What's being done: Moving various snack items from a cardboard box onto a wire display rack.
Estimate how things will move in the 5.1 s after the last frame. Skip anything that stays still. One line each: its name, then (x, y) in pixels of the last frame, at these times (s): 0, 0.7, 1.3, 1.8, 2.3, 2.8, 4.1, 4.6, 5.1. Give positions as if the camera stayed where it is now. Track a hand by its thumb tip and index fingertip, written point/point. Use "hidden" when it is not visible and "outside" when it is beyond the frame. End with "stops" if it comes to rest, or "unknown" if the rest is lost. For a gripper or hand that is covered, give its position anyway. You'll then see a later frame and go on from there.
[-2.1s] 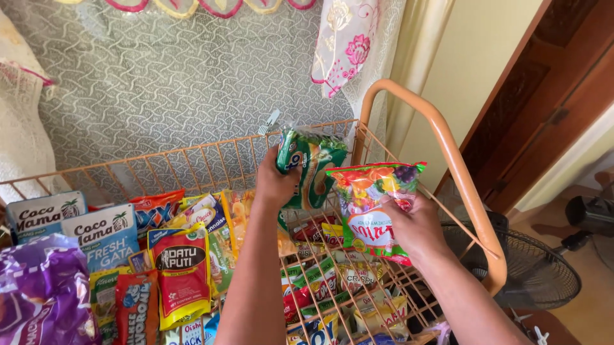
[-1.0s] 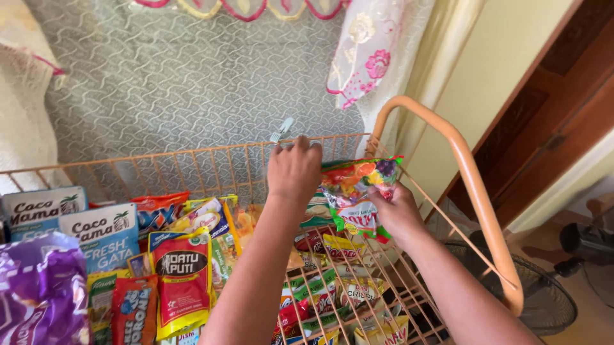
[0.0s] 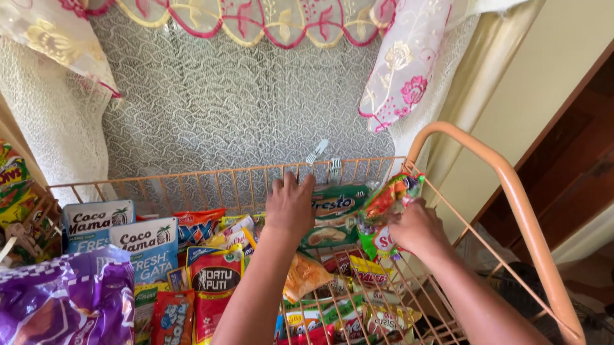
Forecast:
green Presto biscuit pack: (328, 217) (334, 205) (341, 201) (344, 206) (318, 202) (318, 202) (358, 208) (407, 224) hidden
colorful Frutos candy bag: (389, 213) (375, 229) (386, 229) (383, 215) (396, 206) (397, 214) (409, 203) (444, 220) hidden
left hand: (307, 214)/(309, 185) (345, 177)/(344, 173) (329, 189)/(329, 168) (335, 193)/(350, 172) (378, 227)/(384, 217) (380, 207)/(387, 194) (325, 179)/(333, 176) unknown
right hand: (390, 220)/(413, 212) (395, 225)/(409, 226) (401, 231)/(398, 223) (388, 215)/(405, 224) (379, 244)/(393, 255) (399, 218)/(401, 203) (414, 242)/(399, 216) (413, 289)/(405, 272) outside

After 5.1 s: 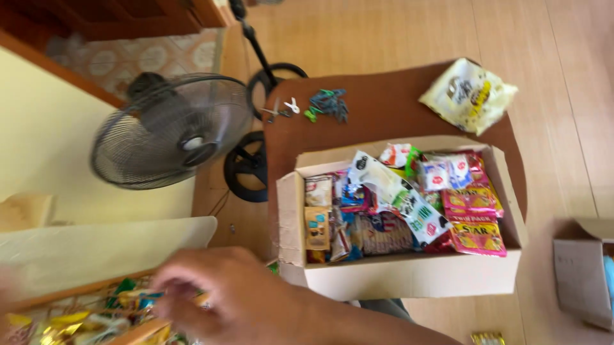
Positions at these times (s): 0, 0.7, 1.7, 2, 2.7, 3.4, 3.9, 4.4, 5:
tan sachet with teal label: (318, 228) (318, 228) (350, 216) (361, 225) (370, 225) (340, 236) (341, 236) (344, 219) (334, 215)
blue milk biscuit bag: hidden hidden hidden hidden (349, 214) (355, 218) (369, 227) (387, 218) (390, 222)
small orange-red snack pack: hidden hidden (351, 158) (351, 158) (351, 158) (351, 158) (351, 158) (367, 165) (358, 157)
clear pack of brown wafer sticks: (382, 233) (382, 233) (382, 233) (382, 233) (397, 238) (428, 212) stops
left hand: (150, 231)/(122, 213) (337, 235)/(327, 225) (352, 222)/(330, 213) (359, 231)/(349, 223) (368, 230)/(365, 223) (336, 242)/(336, 234) (336, 242)/(334, 233) (354, 229)/(350, 222) (359, 230)/(338, 222)
right hand: (169, 308)/(165, 289) (385, 243)/(384, 243) (402, 229)/(407, 227) (372, 234)/(376, 233) (419, 240)/(421, 240) (366, 234)/(371, 234) (375, 234)/(380, 236) (384, 227)/(386, 224) (401, 231)/(403, 230)

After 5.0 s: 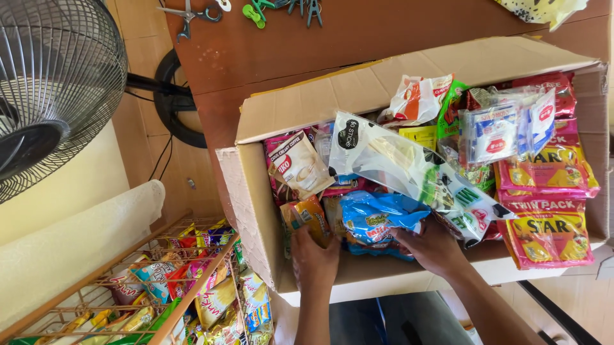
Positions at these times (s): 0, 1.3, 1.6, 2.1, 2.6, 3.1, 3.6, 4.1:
blue milk biscuit bag: (379, 222) (379, 223) (380, 224) (371, 225) (373, 223) (381, 233) (288, 323) hidden
small orange-red snack pack: (310, 218) (320, 228) (326, 229) (319, 236) (313, 239) (277, 316) outside hidden
left hand: (333, 233)/(302, 221) (299, 225)/(299, 209) (301, 225)/(299, 215) (329, 248)/(319, 227) (325, 224)/(323, 215) (328, 243)/(313, 226) outside unknown
right hand: (394, 231)/(397, 222) (393, 227)/(397, 220) (393, 227)/(396, 220) (386, 225)/(386, 204) (384, 230)/(392, 205) (401, 241)/(401, 225) (338, 302)/(325, 259) unknown

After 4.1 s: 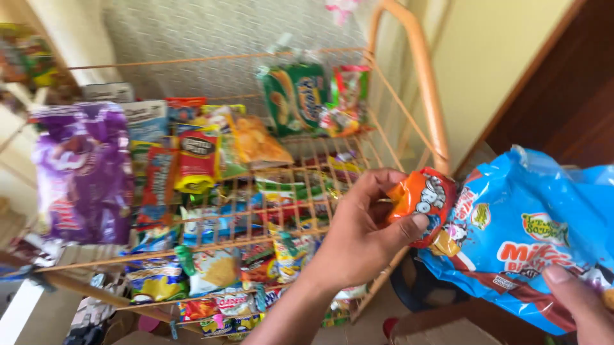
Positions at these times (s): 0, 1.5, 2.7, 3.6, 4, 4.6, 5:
blue milk biscuit bag: (532, 235) (314, 126) (300, 108) hidden hidden hidden hidden
small orange-red snack pack: (422, 204) (240, 166) (236, 161) hidden hidden hidden hidden
left hand: (422, 220)/(409, 184) (236, 175)/(231, 157) (236, 165)/(231, 141) (487, 329)/(489, 313) outside outside outside
right hand: (511, 247)/(539, 197) (325, 138)/(328, 127) (303, 166)/(315, 158) outside outside outside outside

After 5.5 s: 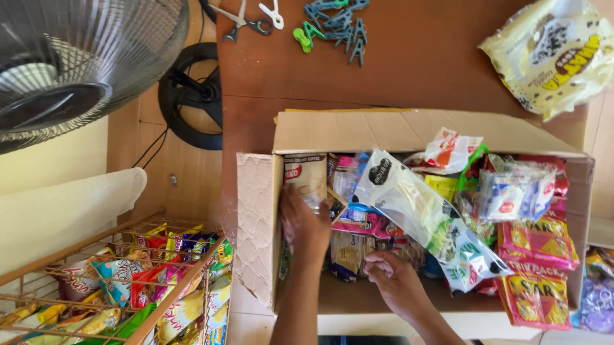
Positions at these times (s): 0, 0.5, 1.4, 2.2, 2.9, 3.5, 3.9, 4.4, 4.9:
cream Kopiko coffee sachet: (306, 180) (339, 231) (321, 255) (325, 250) (318, 271) hidden hidden hidden hidden
brown FREE coffee sachet: (336, 203) (336, 203) (309, 193) (359, 240) (366, 245) (157, 261) hidden hidden hidden
left hand: (324, 201)/(295, 189) (340, 252)/(325, 237) (308, 251)/(306, 237) (319, 244)/(316, 235) (304, 292)/(301, 271) unknown
right hand: (369, 268)/(366, 260) (363, 252)/(361, 243) (321, 209)/(333, 198) (363, 243)/(360, 234) (380, 260)/(373, 249) (179, 326)/(90, 291) unknown

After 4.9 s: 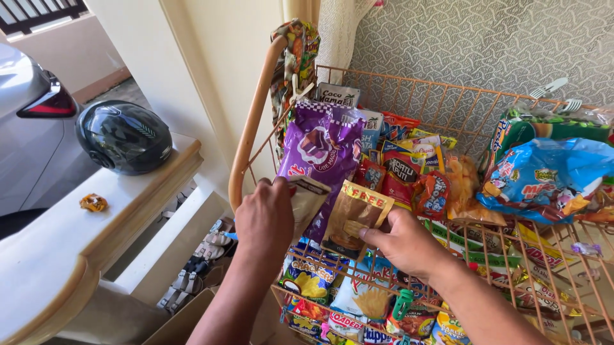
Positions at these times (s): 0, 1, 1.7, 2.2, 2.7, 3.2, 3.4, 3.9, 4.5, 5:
cream Kopiko coffee sachet: (305, 203) (283, 185) (289, 192) hidden hidden hidden hidden hidden hidden hidden
brown FREE coffee sachet: (357, 218) (318, 212) (328, 202) hidden hidden hidden hidden hidden hidden hidden
left hand: (284, 195)/(278, 195) (317, 204)/(311, 175) (333, 206)/(327, 177) (512, 286)/(507, 263) outside outside outside outside outside outside
right hand: (359, 232)/(353, 219) (313, 226)/(318, 238) (345, 239)/(347, 242) outside outside outside outside outside outside outside

